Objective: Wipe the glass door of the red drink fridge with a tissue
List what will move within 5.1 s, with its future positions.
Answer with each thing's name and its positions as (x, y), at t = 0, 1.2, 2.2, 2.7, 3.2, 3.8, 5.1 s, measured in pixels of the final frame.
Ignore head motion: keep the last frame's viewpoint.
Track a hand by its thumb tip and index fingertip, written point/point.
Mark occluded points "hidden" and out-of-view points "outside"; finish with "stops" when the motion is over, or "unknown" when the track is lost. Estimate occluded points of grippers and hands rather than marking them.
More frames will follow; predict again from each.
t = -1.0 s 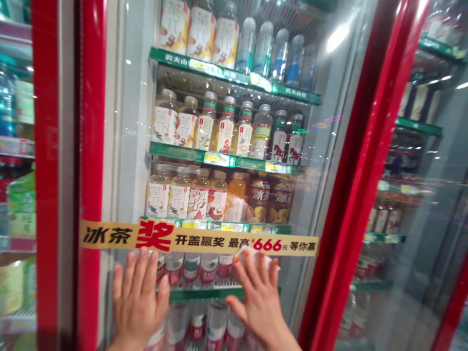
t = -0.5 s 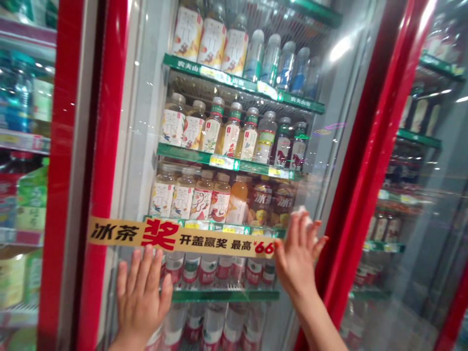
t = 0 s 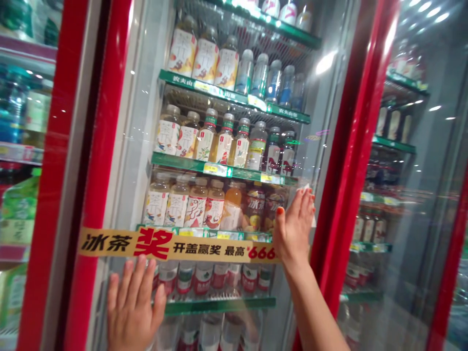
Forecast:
white tissue: (306, 198) (228, 317) (272, 286) (283, 264) (304, 247) (227, 261) hidden
left hand: (161, 285)/(153, 266) (160, 287)/(152, 268) (162, 286)/(154, 267) (163, 286)/(153, 268) (162, 286)/(153, 268) (163, 285)/(154, 266) (136, 332)/(128, 312)
right hand: (262, 215)/(288, 194) (212, 348)/(208, 317) (247, 307)/(248, 283) (254, 293)/(262, 268) (268, 270)/(287, 249) (207, 288)/(219, 257) (121, 270)/(133, 231)

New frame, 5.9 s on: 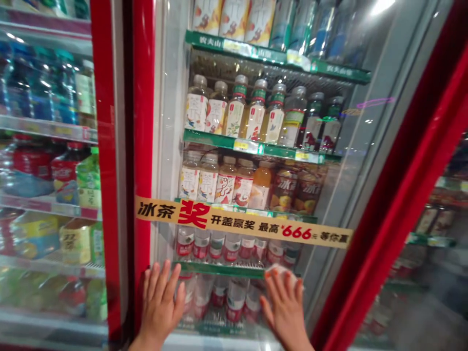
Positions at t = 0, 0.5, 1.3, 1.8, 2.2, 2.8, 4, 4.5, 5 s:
white tissue: (282, 275) (270, 288) (278, 289) (294, 263) (321, 270) (308, 249) (200, 240) (203, 233) (300, 230)
right hand: (265, 289)/(266, 271) (250, 300)/(253, 279) (242, 302)/(266, 289) (261, 275)/(290, 263) (292, 277)/(322, 270) (279, 260)/(308, 248) (171, 267)/(183, 235) (196, 251)/(214, 224) (266, 235)/(300, 223)

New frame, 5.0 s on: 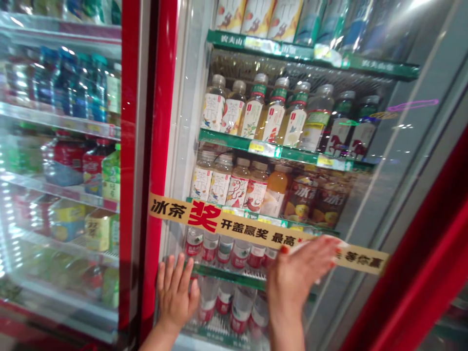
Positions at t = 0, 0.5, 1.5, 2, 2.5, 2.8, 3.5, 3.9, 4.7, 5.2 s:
white tissue: (320, 248) (354, 254) (309, 230) (282, 227) (270, 231) (369, 244) hidden hidden (203, 145) (309, 111)
left hand: (191, 275)/(190, 261) (192, 275)/(190, 261) (226, 228)/(227, 206) unknown
right hand: (279, 248)/(321, 239) (304, 253)/(344, 244) (278, 251)/(306, 228) (254, 242)/(276, 217) (240, 249)/(262, 221) (316, 244)/(363, 236) (211, 241)/(207, 205) (173, 235)/(164, 201) (175, 180)/(172, 141) (285, 154)/(300, 114)

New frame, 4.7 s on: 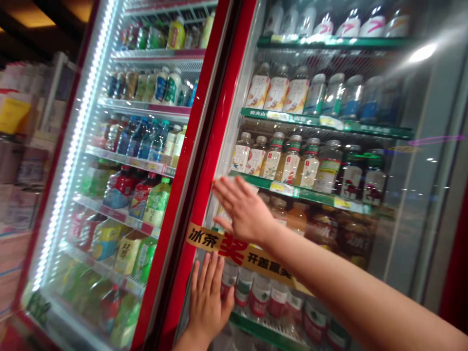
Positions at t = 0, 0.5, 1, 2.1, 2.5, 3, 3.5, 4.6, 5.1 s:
white tissue: (238, 187) (322, 169) (354, 234) (254, 319) (288, 326) (280, 298) (297, 296) (294, 304) outside
left hand: (227, 281)/(223, 260) (238, 248)/(242, 227) (249, 231)/(253, 207) (248, 235)/(252, 210) (250, 236)/(252, 211) (249, 235)/(252, 210) (249, 235)/(252, 211) (223, 284)/(227, 264) unknown
right hand: (217, 214)/(216, 183) (305, 199)/(315, 170) (326, 260)/(344, 234) (237, 339)/(245, 303) (251, 339)/(280, 317) (247, 311)/(272, 290) (264, 309)/(290, 288) (266, 322)/(283, 290) (361, 343)/(408, 334)

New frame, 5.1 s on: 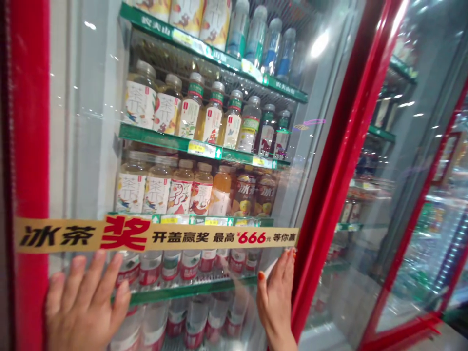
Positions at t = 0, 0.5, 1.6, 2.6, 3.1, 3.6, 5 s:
white tissue: (291, 255) (293, 252) (98, 272) (140, 315) (130, 295) (117, 278) outside
right hand: (262, 263)/(287, 245) (262, 259)/(288, 244) (112, 331)/(92, 280) unknown

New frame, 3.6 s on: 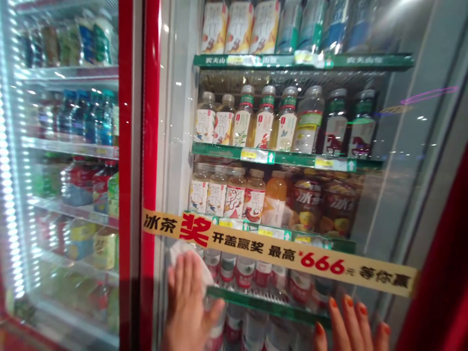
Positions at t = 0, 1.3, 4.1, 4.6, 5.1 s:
white tissue: (190, 263) outside (289, 267) (309, 273) (328, 283)
left hand: (226, 294)/(204, 256) (219, 348)/(231, 313) unknown
right hand: (317, 318)/(330, 308) outside/(319, 308) (252, 287)/(279, 249) (274, 289)/(303, 256) (294, 297)/(328, 269)

